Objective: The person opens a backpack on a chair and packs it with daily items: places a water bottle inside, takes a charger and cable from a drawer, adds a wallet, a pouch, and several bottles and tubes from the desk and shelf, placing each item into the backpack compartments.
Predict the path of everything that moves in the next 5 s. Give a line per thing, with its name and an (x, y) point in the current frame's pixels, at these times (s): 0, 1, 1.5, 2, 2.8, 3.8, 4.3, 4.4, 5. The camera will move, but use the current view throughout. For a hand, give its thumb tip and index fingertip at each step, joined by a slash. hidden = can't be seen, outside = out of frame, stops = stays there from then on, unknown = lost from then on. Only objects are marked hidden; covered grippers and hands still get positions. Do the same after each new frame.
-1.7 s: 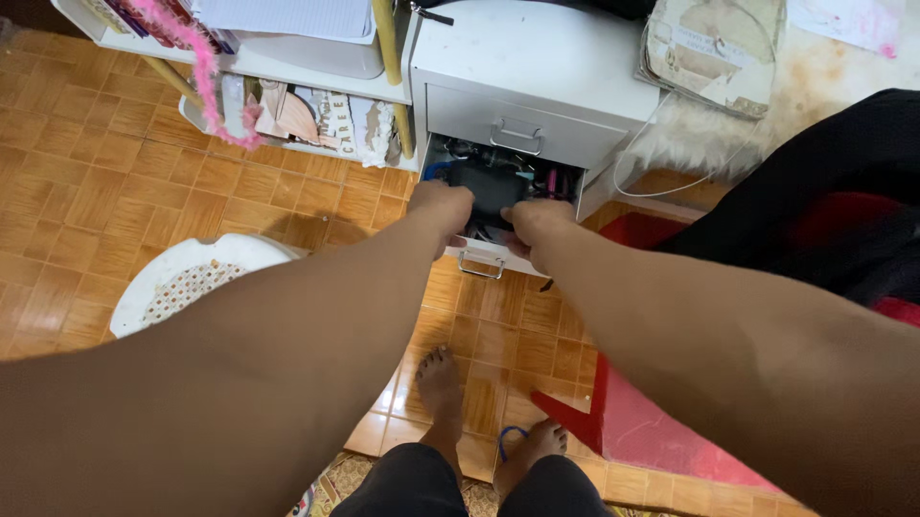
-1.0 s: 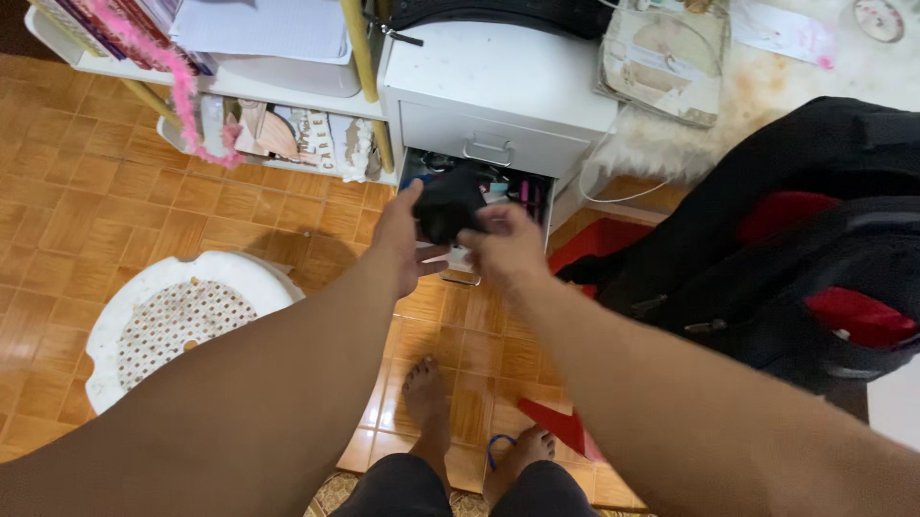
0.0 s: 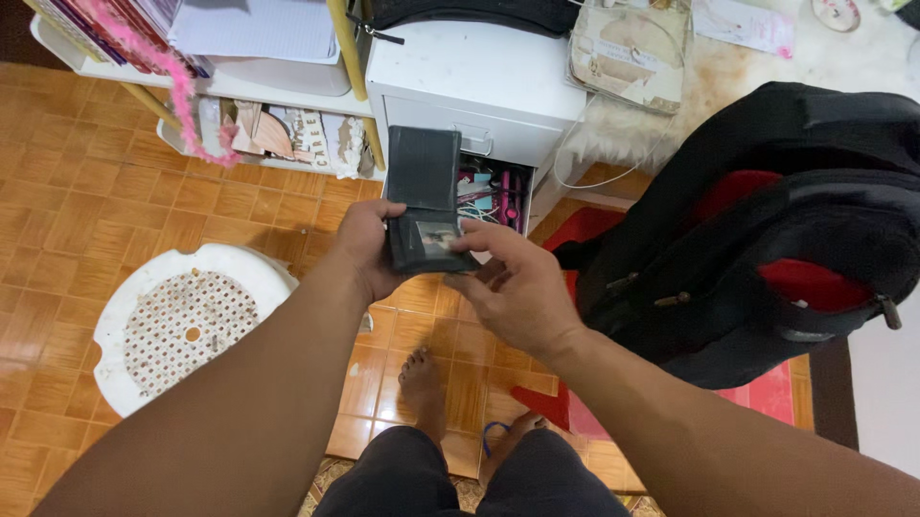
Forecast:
black wallet: (424, 203) (597, 244) (864, 285) hidden hidden hidden hidden hidden hidden
black backpack with red lining: (747, 241) (747, 241) (743, 249) (726, 237) (745, 237) (750, 230) stops
left hand: (397, 204)/(430, 211) (562, 249)/(574, 256) (782, 357)/(765, 287) (782, 309)/(776, 299) (724, 294)/(726, 268) (379, 93)/(359, 153) (374, 96)/(353, 137) (402, 90)/(372, 82) (444, 118)/(474, 97)
right hand: (446, 279)/(450, 246) (616, 270)/(614, 219) outside/(905, 269) (764, 296)/(730, 272) (764, 258)/(764, 259) (563, 112)/(544, 187) (569, 144)/(573, 184) (563, 181)/(554, 222) (492, 225)/(479, 220)

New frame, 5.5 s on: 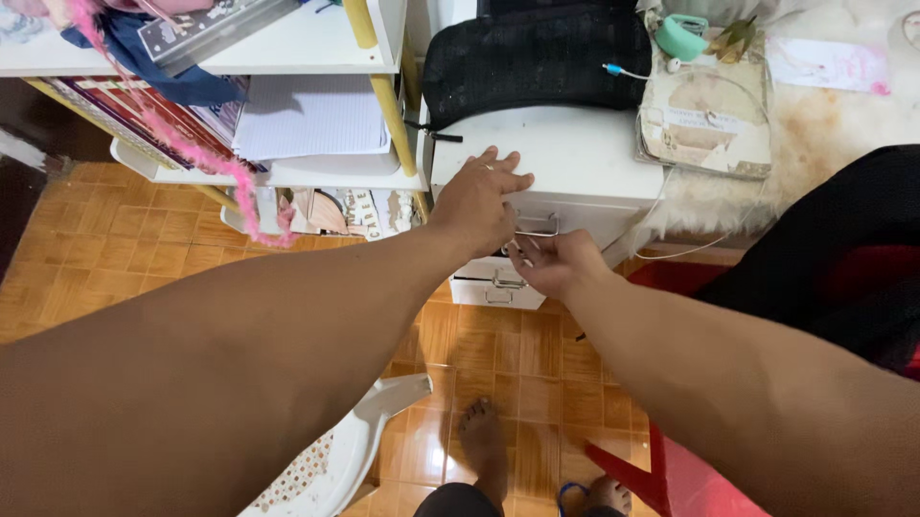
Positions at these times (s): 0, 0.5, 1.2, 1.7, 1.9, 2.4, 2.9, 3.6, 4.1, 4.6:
left hand: (500, 207)/(530, 179) (502, 217)/(530, 185) (528, 201)/(537, 179) (497, 149)/(493, 105) (430, 103)/(436, 45) unknown
right hand: (547, 241)/(533, 231) (563, 222)/(542, 237) (585, 171)/(554, 167) (542, 45)/(491, 44) outside unknown

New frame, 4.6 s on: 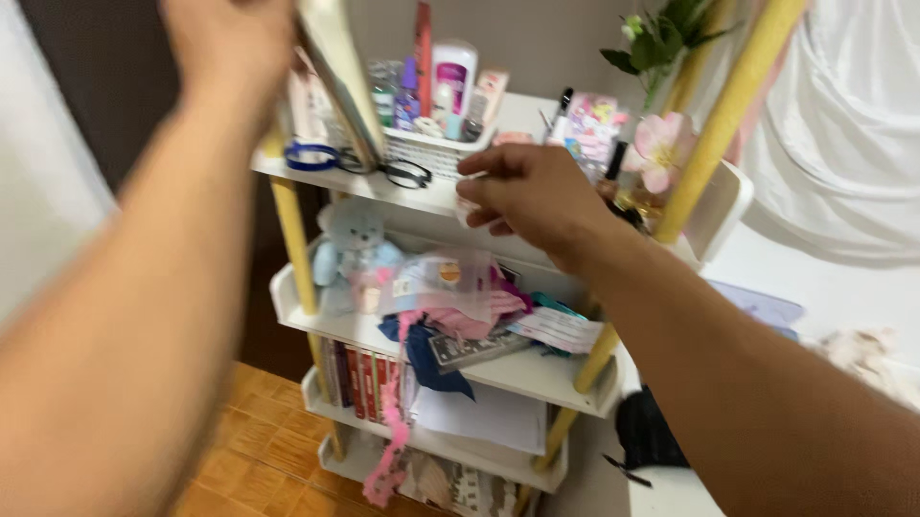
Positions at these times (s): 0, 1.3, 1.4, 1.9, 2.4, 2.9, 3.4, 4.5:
gold cosmetic tube: (342, 79) (614, 337) (676, 377) outside outside outside outside outside
left hand: (297, 12)/(294, 38) (578, 292)/(568, 309) (625, 321)/(613, 338) (898, 459)/(878, 469) outside outside outside outside
right hand: (466, 188)/(463, 174) (584, 360)/(553, 338) (637, 396)/(595, 366) outside/(838, 508) outside outside outside outside

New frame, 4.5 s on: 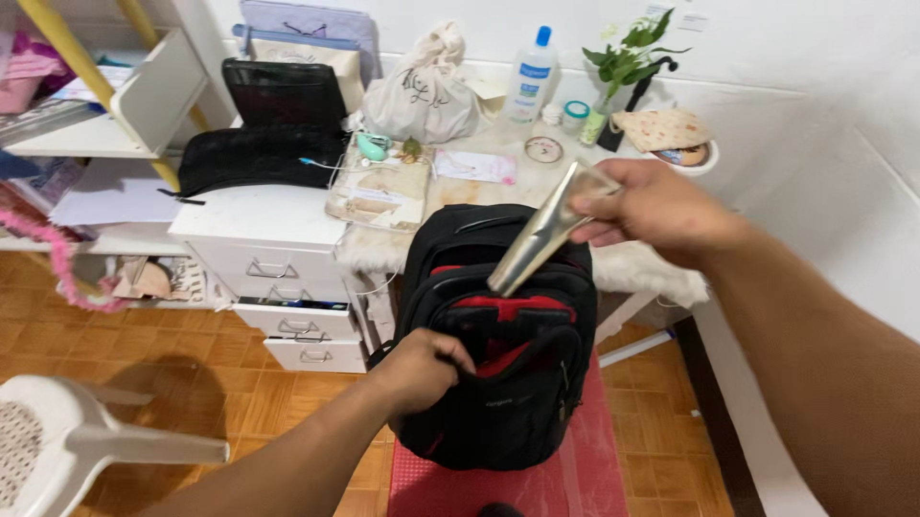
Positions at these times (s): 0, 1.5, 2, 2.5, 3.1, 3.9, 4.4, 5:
black backpack with red lining: (492, 340) (506, 333) (501, 331) (500, 330) (501, 334) (500, 336) (477, 322) (477, 322)
gold cosmetic tube: (548, 230) (477, 343) hidden hidden hidden hidden hidden hidden
left hand: (453, 375)/(471, 372) (457, 422)/(469, 422) (446, 338)/(438, 329) (439, 345)/(435, 332) (428, 357)/(432, 335) (434, 351)/(437, 337) (367, 328)/(378, 321) outside
right hand: (578, 203)/(569, 201) (477, 350)/(477, 350) (460, 342)/(458, 341) (463, 350)/(462, 345) (465, 358)/(457, 348) (466, 351)/(462, 343) (400, 316)/(391, 311) outside

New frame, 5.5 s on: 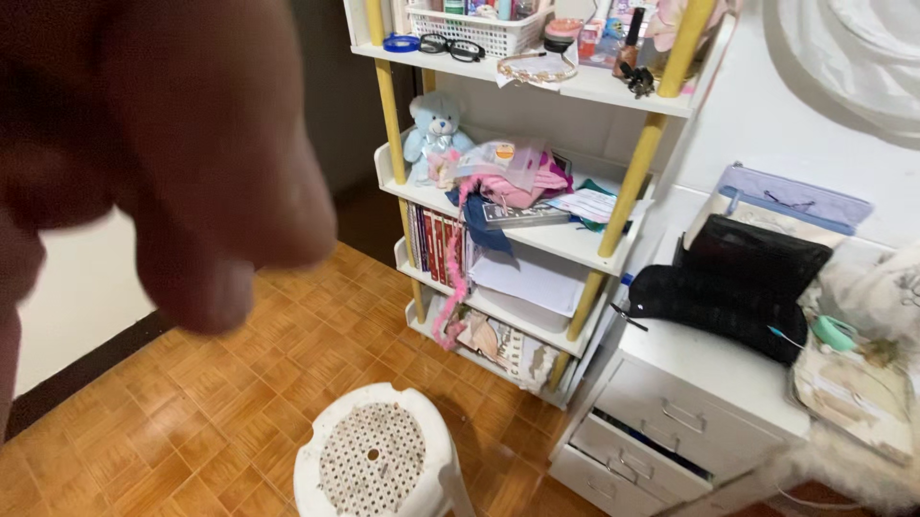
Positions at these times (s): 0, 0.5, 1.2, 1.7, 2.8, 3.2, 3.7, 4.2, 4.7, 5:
small green mouthwash bottle: (454, 6) (454, 6) (454, 6) (454, 6) (449, 42) (420, 12) (477, 113) (631, 191) outside outside
left hand: (340, 112)/(337, 119) (385, 35)/(368, 24) (419, 115)/(413, 54) (442, 91)/(441, 86) (454, 30)/(444, 16) outside (478, 63)/(470, 73) (651, 123)/(647, 128) outside outside
right hand: (740, 164)/(722, 133) (704, 32)/outside (623, 73)/outside (484, 79)/(498, 69) (483, 61)/(490, 60) (467, 45)/(476, 41) (474, 103)/(479, 112) (647, 193)/(621, 204) outside outside

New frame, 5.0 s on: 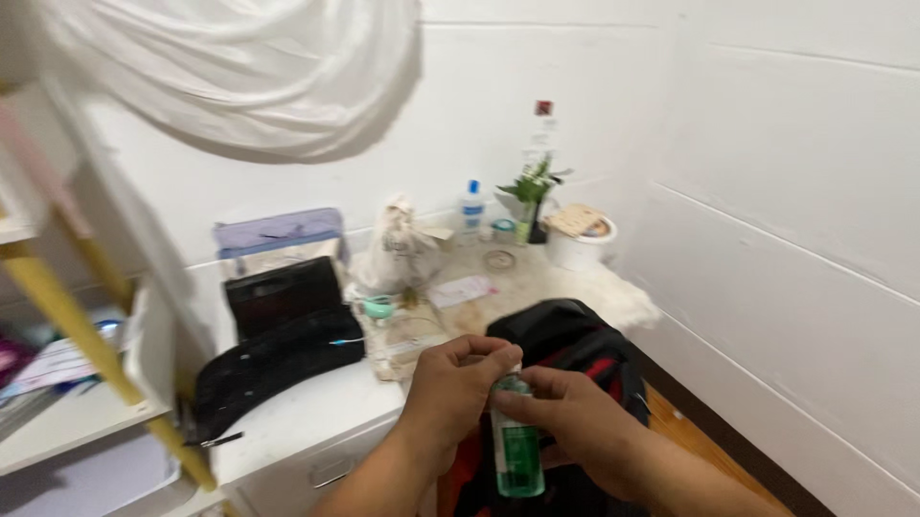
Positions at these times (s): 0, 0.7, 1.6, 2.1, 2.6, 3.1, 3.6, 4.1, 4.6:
black backpack with red lining: (563, 395) (573, 388) (551, 407) (570, 389) (576, 386) (590, 380) stops
small green mouthwash bottle: (515, 434) (597, 348) (625, 375) (619, 377) (614, 378) (579, 364) (571, 383) (574, 372) (570, 363)
left hand: (511, 347)/(513, 353) (561, 386)/(570, 392) (518, 411)/(514, 414) (503, 375)/(511, 370) (563, 399)/(540, 385) (575, 407)/(553, 396) (575, 411)/(561, 394) (561, 407)/(546, 383) (565, 411)/(545, 382)
right hand: (498, 388)/(493, 398) (591, 341)/(591, 331) (629, 393)/(618, 366) (625, 394)/(599, 370) (624, 389)/(599, 368) (580, 368)/(567, 348) (578, 396)/(556, 385) (571, 373)/(559, 355) (561, 354)/(565, 344)

